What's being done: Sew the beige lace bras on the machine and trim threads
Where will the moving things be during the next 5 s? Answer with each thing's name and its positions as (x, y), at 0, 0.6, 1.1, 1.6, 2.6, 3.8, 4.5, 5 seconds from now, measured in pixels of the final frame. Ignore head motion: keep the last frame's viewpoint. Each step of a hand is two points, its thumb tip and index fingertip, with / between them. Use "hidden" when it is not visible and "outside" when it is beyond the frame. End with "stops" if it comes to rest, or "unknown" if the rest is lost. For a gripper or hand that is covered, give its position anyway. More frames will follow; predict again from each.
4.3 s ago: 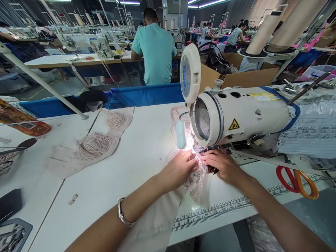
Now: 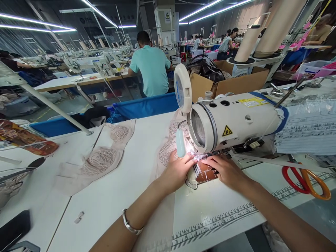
beige lace bra: (167, 153) (166, 147) (170, 139) stops
beige lace bra: (105, 155) (105, 155) (101, 148) outside (195, 217) (183, 224) (197, 212) (205, 195)
small black thread snips: hidden (214, 175) (223, 199) hidden hidden (189, 239) (213, 211) (207, 163)
left hand: (184, 168)/(197, 162) (161, 155)/(156, 141) (86, 172)/(90, 169) (113, 203)/(115, 178) (194, 221)/(185, 239) (166, 194)/(162, 215) (192, 198)/(201, 190) (203, 177)/(208, 177)
right hand: (221, 168)/(203, 162) (221, 172)/(209, 170) (228, 191)/(211, 187) outside (188, 223)/(212, 223) (185, 243)/(202, 249) (214, 217)/(217, 222) (206, 163)/(205, 163)

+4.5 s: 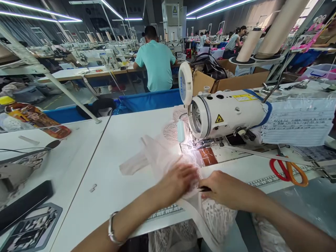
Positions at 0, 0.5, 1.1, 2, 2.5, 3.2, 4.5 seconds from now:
beige lace bra: (192, 188) (199, 177) (199, 181) (198, 182) (199, 182) (200, 178) (199, 170)
small black thread snips: (205, 189) (203, 153) (203, 159) (200, 163) (199, 162) (200, 158) (208, 164)
left hand: (188, 178)/(196, 173) (199, 163)/(203, 164) (202, 169)/(198, 156) (201, 169)/(200, 153) (201, 168)/(197, 152) (191, 163)/(197, 163) (200, 169)/(195, 165)
right hand: (205, 194)/(207, 197) (203, 153)/(202, 153) (204, 157)/(201, 156) (204, 159)/(196, 151) (204, 158)/(196, 152) (208, 155)/(198, 154) (214, 164)/(198, 152)

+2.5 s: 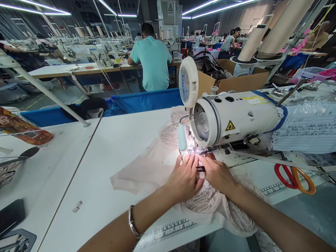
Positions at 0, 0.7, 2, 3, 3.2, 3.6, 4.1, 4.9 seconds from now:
beige lace bra: (202, 195) (204, 189) (201, 181) (197, 175) (198, 175) (199, 174) (199, 170) (191, 162)
small black thread snips: (201, 169) (202, 165) (210, 171) (209, 165) (211, 166) (219, 177) (214, 168) (188, 170)
left hand: (203, 177)/(198, 158) (192, 171)/(198, 171) (203, 179)/(197, 173) (201, 176)/(198, 163) (201, 174)/(197, 166) (202, 176)/(197, 167) (200, 173)/(196, 161) (167, 127)/(161, 122)
right hand: (206, 164)/(197, 157) (210, 161)/(199, 160) (216, 171)/(198, 158) (213, 160)/(199, 159) (212, 163)/(204, 157) (223, 165)/(205, 166) (218, 163)/(201, 161) (223, 170)/(216, 170)

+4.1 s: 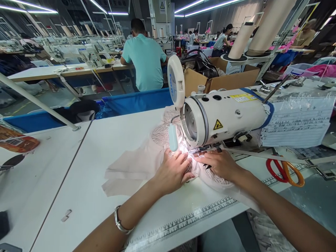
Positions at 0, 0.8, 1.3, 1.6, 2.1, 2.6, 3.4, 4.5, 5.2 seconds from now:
beige lace bra: (162, 129) (158, 129) (125, 137) (121, 139) (76, 217) outside outside outside outside
beige lace bra: (193, 169) (185, 162) (195, 163) stops
small black thread snips: (208, 167) (182, 170) (160, 173) (155, 149) (176, 172) (196, 200) outside hidden outside
left hand: (194, 172)/(191, 161) (161, 127)/(154, 123) (82, 124)/(105, 115) (86, 124)/(108, 119) outside/(71, 163) unknown
right hand: (211, 161)/(196, 160) (216, 168)/(209, 168) (157, 160)/(158, 180) (154, 133)/(154, 144) (161, 168)/(159, 186) outside outside outside outside

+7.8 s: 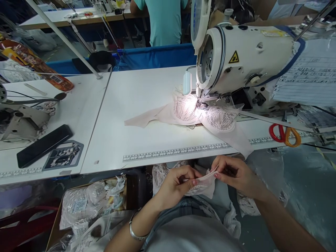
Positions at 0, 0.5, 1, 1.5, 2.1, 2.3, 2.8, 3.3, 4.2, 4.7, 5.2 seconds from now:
beige lace bra: (203, 185) (207, 186) (204, 185) (204, 187) (211, 194) (222, 203) (184, 175) (178, 174) stops
small black thread snips: (229, 172) (223, 175) hidden hidden hidden (272, 228) (204, 171) (239, 136) (220, 112) (215, 115) (212, 120)
left hand: (201, 179)/(191, 186) (210, 181)/(206, 180) (208, 172)/(207, 179) (207, 175)/(206, 184) (200, 177)/(208, 160) (213, 211)/(223, 183) (168, 172)/(167, 174) (190, 148)/(195, 137) (191, 124)/(193, 125) (190, 121)/(193, 120) (188, 116)/(193, 116)
right hand: (215, 170)/(221, 177) (208, 172)/(217, 175) (215, 165)/(211, 175) (204, 170)/(205, 170) (226, 211)/(237, 206) outside/(256, 223) (210, 170)/(206, 171) (240, 131)/(229, 131) (214, 109)/(216, 109) (216, 113)/(206, 111) (216, 118)/(200, 113)

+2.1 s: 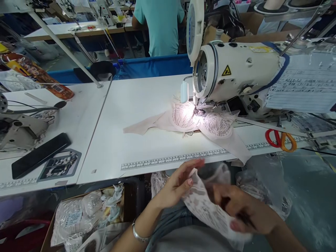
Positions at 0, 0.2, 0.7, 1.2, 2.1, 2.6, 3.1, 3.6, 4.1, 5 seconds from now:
beige lace bra: (210, 203) (221, 213) (183, 182) (177, 181) (177, 181) (177, 181) (177, 181) (177, 181) hidden hidden
small black thread snips: hidden (271, 239) (204, 178) (236, 142) (217, 118) (213, 122) (210, 126) (208, 126) (208, 126) (209, 121)
left hand: (199, 185)/(206, 167) (213, 222)/(223, 191) (167, 179)/(166, 182) (188, 155)/(193, 144) (189, 131)/(191, 131) (188, 128)/(191, 126) (186, 123)/(191, 122) (184, 120)/(192, 120) (182, 117)/(191, 120) (194, 128)/(196, 120)
right hand: (226, 221)/(237, 216) outside/(256, 234) (210, 177)/(206, 177) (237, 137)/(227, 137) (211, 115)/(213, 116) (213, 119)/(204, 117) (214, 124)/(198, 119) (214, 124)/(199, 119) (213, 125)/(204, 123) (209, 120)/(207, 119)

